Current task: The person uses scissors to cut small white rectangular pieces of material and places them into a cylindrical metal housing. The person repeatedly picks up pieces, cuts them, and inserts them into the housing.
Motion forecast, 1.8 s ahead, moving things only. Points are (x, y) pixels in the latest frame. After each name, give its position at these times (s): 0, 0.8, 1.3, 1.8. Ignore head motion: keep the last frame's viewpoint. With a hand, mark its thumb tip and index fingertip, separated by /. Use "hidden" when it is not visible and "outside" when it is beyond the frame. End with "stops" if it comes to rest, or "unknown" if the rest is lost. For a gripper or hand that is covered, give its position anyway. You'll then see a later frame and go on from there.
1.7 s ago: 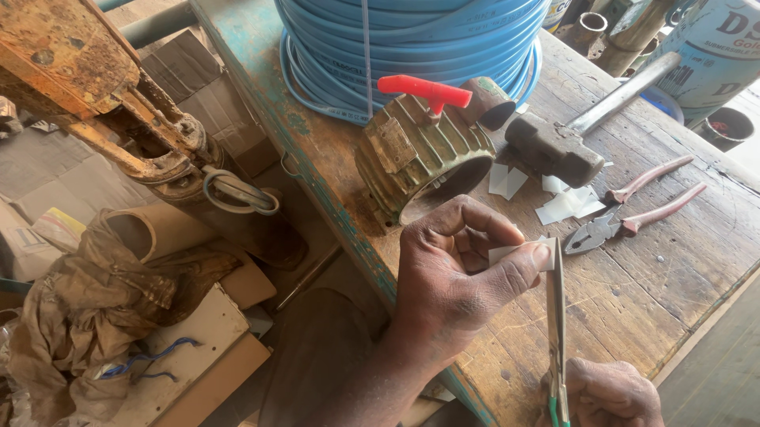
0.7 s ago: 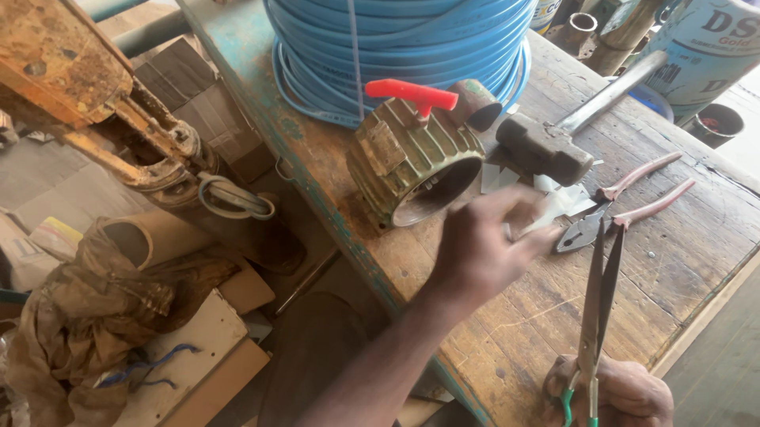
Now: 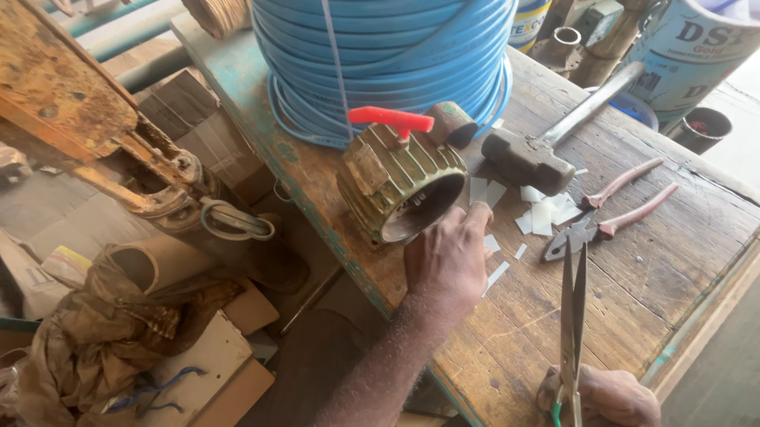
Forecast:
green-handled scissors: (570, 353) (546, 352) stops
small white rectangular piece: (490, 244) (475, 261) (481, 267) (479, 268)
left hand: (489, 254)/(481, 216) (482, 261)/(487, 239) (489, 267)/(486, 228) (492, 266)/(487, 228)
right hand: (564, 396)/(559, 390) (562, 379)/(560, 377) (560, 385)/(560, 384) (560, 385)/(560, 385)

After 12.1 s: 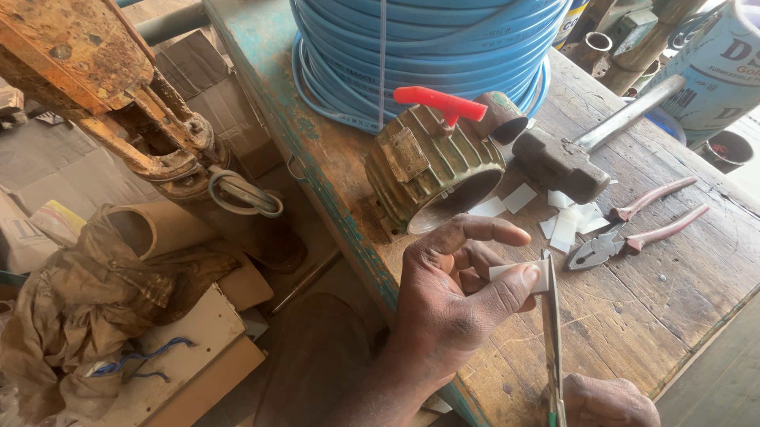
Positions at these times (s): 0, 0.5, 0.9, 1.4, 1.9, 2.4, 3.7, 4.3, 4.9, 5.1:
green-handled scissors: hidden hidden hidden (609, 364) (602, 365) (602, 365) (553, 358) (551, 359) (594, 363) (598, 365)
small white rectangular piece: (519, 276) (513, 276) (519, 281) (525, 241) stops
small white rectangular piece: (487, 209) (487, 209) (487, 209) (503, 206) (489, 271) (474, 280) (528, 277) (521, 274) hidden hidden
left hand: (529, 271)/(525, 239) (524, 270)/(520, 238) (522, 272)/(522, 270) (493, 237)/(496, 211) (483, 280)/(477, 248) (479, 293)/(461, 275) (537, 276)/(530, 252) (528, 272)/(523, 251) (535, 200)/(548, 174) (493, 236)/(507, 206)

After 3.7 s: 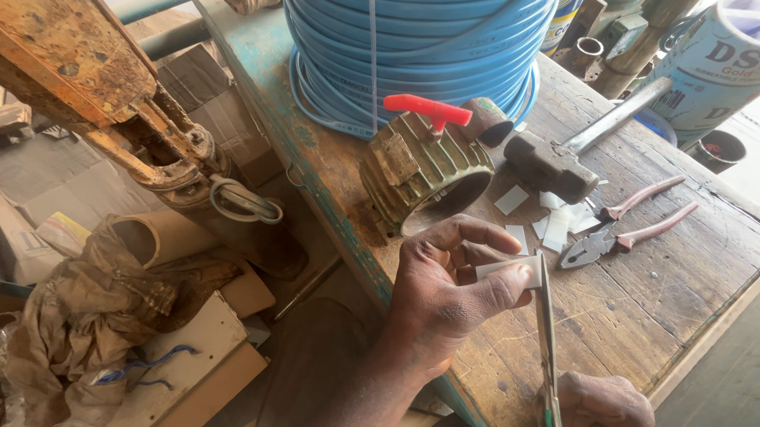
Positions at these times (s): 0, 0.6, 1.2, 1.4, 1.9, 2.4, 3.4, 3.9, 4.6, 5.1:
green-handled scissors: (547, 356) (545, 357) (588, 360) (592, 362) (592, 363) (571, 361) (554, 363) (552, 363) (659, 331) (644, 259)
small white rectangular piece: (511, 199) (511, 199) (507, 206) (506, 208) (460, 276) (481, 278) (513, 277) (506, 279) (417, 298) (423, 327)
left hand: (522, 273)/(516, 250) (514, 269)/(509, 249) (524, 201)/(537, 176) (486, 237)/(499, 208) (454, 291)/(449, 265) (486, 287)/(485, 274) (527, 270)/(524, 234) (520, 274)/(520, 241) (407, 302)/(420, 289) (396, 330)/(407, 319)
right hand: (565, 397)/(561, 390) (568, 400)/(561, 395) (574, 411)/(571, 400) (580, 417)/(574, 402) (582, 412)/(575, 396) (581, 412)/(575, 393) (576, 408)/(569, 385) (574, 404)/(566, 378) (612, 356)/(617, 346) (656, 308)/(667, 304)

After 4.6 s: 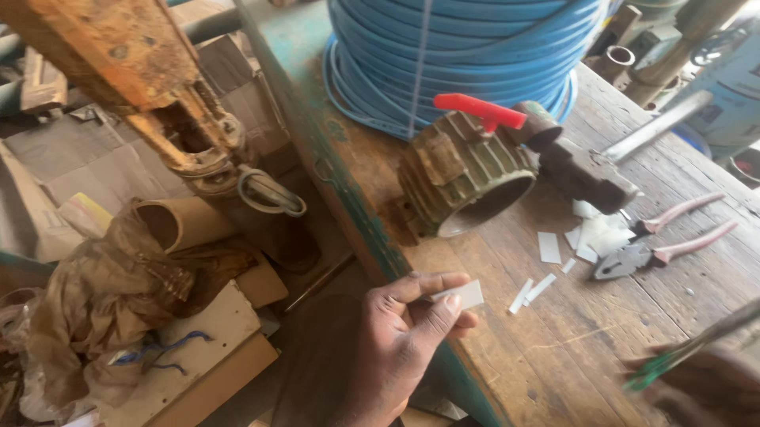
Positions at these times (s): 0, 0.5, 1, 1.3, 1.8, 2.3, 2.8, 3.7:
green-handled scissors: (695, 344) (678, 271) (665, 248) stops
small white rectangular piece: (461, 297) (461, 327) (467, 345) (473, 322) (505, 328) (476, 305) hidden hidden
left hand: (455, 299)/(466, 287) (440, 327)/(450, 317) (442, 342)/(451, 328) (471, 326)/(472, 319) (469, 332)/(486, 323) (448, 310)/(458, 298) (477, 297)/(475, 244) (491, 292)/(472, 217)
right hand: (644, 367)/(648, 357) (688, 321)/(699, 317) (572, 340)/(575, 294) (470, 361)/(469, 326) (492, 352)/(487, 311) (468, 326)/(468, 292) (477, 210)/(477, 197) (470, 206)/(475, 198)

